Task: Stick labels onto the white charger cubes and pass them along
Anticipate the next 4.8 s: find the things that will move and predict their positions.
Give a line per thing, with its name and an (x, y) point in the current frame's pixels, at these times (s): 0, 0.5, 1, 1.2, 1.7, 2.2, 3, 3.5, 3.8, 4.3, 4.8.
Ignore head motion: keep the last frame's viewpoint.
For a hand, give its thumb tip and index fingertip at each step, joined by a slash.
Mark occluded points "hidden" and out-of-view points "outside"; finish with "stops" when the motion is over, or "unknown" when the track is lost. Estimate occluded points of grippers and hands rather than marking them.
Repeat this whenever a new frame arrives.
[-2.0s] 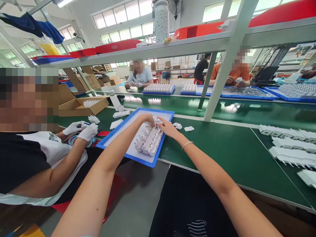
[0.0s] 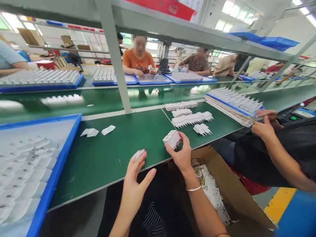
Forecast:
pair of white charger cubes: (172, 140) (144, 166) (135, 186) (136, 183) (143, 184) (139, 188) (140, 183) (142, 186) stops
small stack of white labels: (138, 155) (139, 151) (141, 165) (143, 163) (146, 166) (145, 168) (137, 166) (139, 167) stops
white printed label: hidden hidden hidden hidden hidden hidden (162, 169) (149, 178) (150, 181) (150, 180) (149, 177)
left hand: (154, 169)/(147, 154) (158, 169)/(152, 152) (136, 192)/(149, 173) (136, 189)/(149, 172) (157, 197)/(156, 173) (153, 208)/(156, 175) (153, 185)/(148, 165) (150, 184)/(147, 167) (148, 186)/(148, 169) (148, 186)/(150, 170) (148, 184)/(149, 168)
right hand: (167, 144)/(178, 133) (150, 184)/(157, 159) (150, 173)/(152, 165) (148, 175)/(151, 170) (156, 166)/(154, 171) (159, 169)/(157, 175) (165, 169)/(165, 178) (155, 179)/(156, 189) (154, 180)/(158, 191) (153, 180)/(159, 191) (151, 178)/(161, 188)

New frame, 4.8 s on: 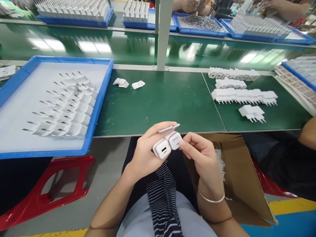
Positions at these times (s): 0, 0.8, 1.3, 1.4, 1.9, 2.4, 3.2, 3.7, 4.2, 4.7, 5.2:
pair of white charger cubes: (168, 145) (161, 143) (162, 138) (166, 139) (167, 141) (167, 141) (168, 140) (167, 142) (164, 143) (163, 142) (165, 144)
small stack of white labels: (169, 128) (169, 129) (160, 124) (164, 124) (166, 126) (166, 126) (169, 127) (167, 126) (164, 127) stops
white printed label: (175, 140) (167, 140) (169, 134) (171, 132) (173, 135) (173, 135) (174, 135) (174, 140) (171, 140) (170, 139) (173, 140)
white printed label: hidden hidden (188, 130) (174, 140) (164, 145) (165, 144) (166, 144) (160, 144) (157, 146) (156, 145) (158, 147)
left hand: (173, 146)/(180, 132) (172, 159)/(177, 136) (173, 141)/(172, 126) (175, 142)/(175, 126) (176, 144)/(176, 129) (173, 142)/(176, 129) (172, 140)/(178, 129) (179, 148)/(180, 130) (177, 150)/(176, 131) (176, 148)/(175, 129) (178, 150)/(179, 130)
right hand: (179, 142)/(187, 154) (174, 136)/(175, 138) (188, 131)/(187, 139) (179, 140)/(179, 149) (168, 147)/(170, 156) (168, 145)/(170, 155) (168, 143)/(177, 155) (184, 146)/(186, 162) (165, 148)/(176, 136) (164, 147)/(174, 133) (171, 142)/(176, 134)

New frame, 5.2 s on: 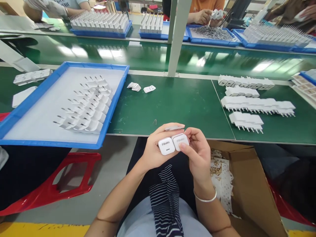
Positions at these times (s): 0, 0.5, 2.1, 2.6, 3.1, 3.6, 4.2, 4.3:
pair of white charger cubes: (253, 122) (253, 122) (253, 122) (253, 122) (253, 122) (254, 114) (251, 116) (250, 116)
small stack of white labels: (174, 128) (173, 127) hidden hidden hidden (174, 125) (174, 137) (173, 135)
left hand: (186, 152)/(188, 132) (185, 150)/(185, 131) (124, 65)/(119, 61) unknown
right hand: (179, 143)/(184, 136) (182, 138)/(184, 136) (158, 135)/(159, 138) (163, 138)/(162, 137) (168, 130)/(166, 133) (235, 115)/(246, 113) (250, 114)/(259, 111) (245, 115)/(262, 110)

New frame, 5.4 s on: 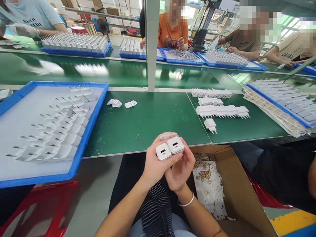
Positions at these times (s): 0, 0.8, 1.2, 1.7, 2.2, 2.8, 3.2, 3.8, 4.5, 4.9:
pair of white charger cubes: (170, 149) (164, 161) (166, 155) (148, 166) (132, 156) (134, 160) (135, 161) (140, 164) (142, 162) (142, 162)
small stack of white labels: (168, 136) (170, 145) (172, 143) (159, 147) (136, 141) (139, 144) (141, 145) (144, 149) stops
white printed label: hidden hidden hidden hidden (165, 152) (150, 152) (152, 154) (154, 156) (153, 154) (153, 157)
left hand: (183, 156)/(179, 142) (161, 158)/(172, 152) (175, 168)/(178, 153) (166, 177)/(169, 151) (153, 155)/(148, 141) (152, 156)/(149, 142) (150, 157)/(149, 145) (152, 159)/(151, 149) (155, 159)/(154, 149) (160, 167)/(157, 154)
right hand: (169, 164)/(185, 148) (174, 149)/(173, 150) (178, 150)/(176, 148) (169, 150)/(167, 152) (170, 150)/(170, 156) (153, 151)/(157, 159) (155, 152)/(161, 161) (157, 153)/(164, 163) (153, 152)/(167, 162) (160, 150)/(162, 160)

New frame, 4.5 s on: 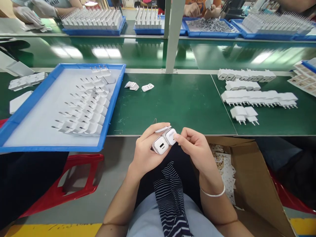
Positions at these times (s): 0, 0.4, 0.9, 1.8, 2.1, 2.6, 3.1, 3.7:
pair of white charger cubes: (165, 142) (165, 142) (165, 146) (171, 146) (174, 141) (174, 141) stops
small stack of white labels: (163, 129) (164, 130) (171, 132) (174, 134) (170, 128) (172, 128) (174, 130) (175, 131)
white printed label: (171, 136) (171, 140) (167, 137) (178, 143) (180, 136) (180, 134) (181, 135) hidden
white printed label: hidden hidden hidden (198, 130) (184, 147) (171, 145) stops
left hand: (172, 142)/(173, 131) (178, 150)/(175, 137) (167, 149)/(178, 140) (188, 158)/(185, 141) (183, 144)/(181, 128) (181, 142)/(181, 129) (178, 142)/(182, 133) (178, 142)/(183, 133)
right hand: (173, 134)/(186, 145) (179, 133)/(180, 143) (174, 139)/(176, 140) (198, 134)/(198, 140) (189, 145)/(189, 152) (176, 146)/(177, 154) (175, 146)/(182, 156) (175, 145)/(183, 155)

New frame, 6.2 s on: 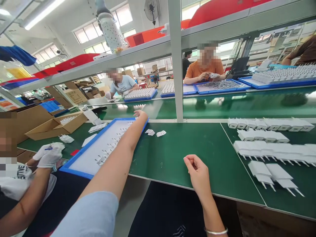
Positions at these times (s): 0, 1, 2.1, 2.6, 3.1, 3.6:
pair of white charger cubes: (137, 114) hidden (142, 126) stops
pair of white charger cubes: (271, 174) (269, 163) (185, 184) (183, 191) (188, 195) (189, 196)
small stack of white labels: hidden (172, 156) (187, 172) (188, 179) (186, 177) (184, 177)
left hand: (155, 115)/(153, 112) (177, 170)/(179, 161) (195, 205)/(197, 184) (188, 212)/(196, 193) (198, 201)/(197, 183) (195, 199)/(195, 183)
right hand: (185, 156)/(184, 162) (255, 162)/(290, 161) (213, 200)/(209, 186) (204, 187)/(201, 193) (207, 203)/(204, 216) (203, 199)/(201, 213)

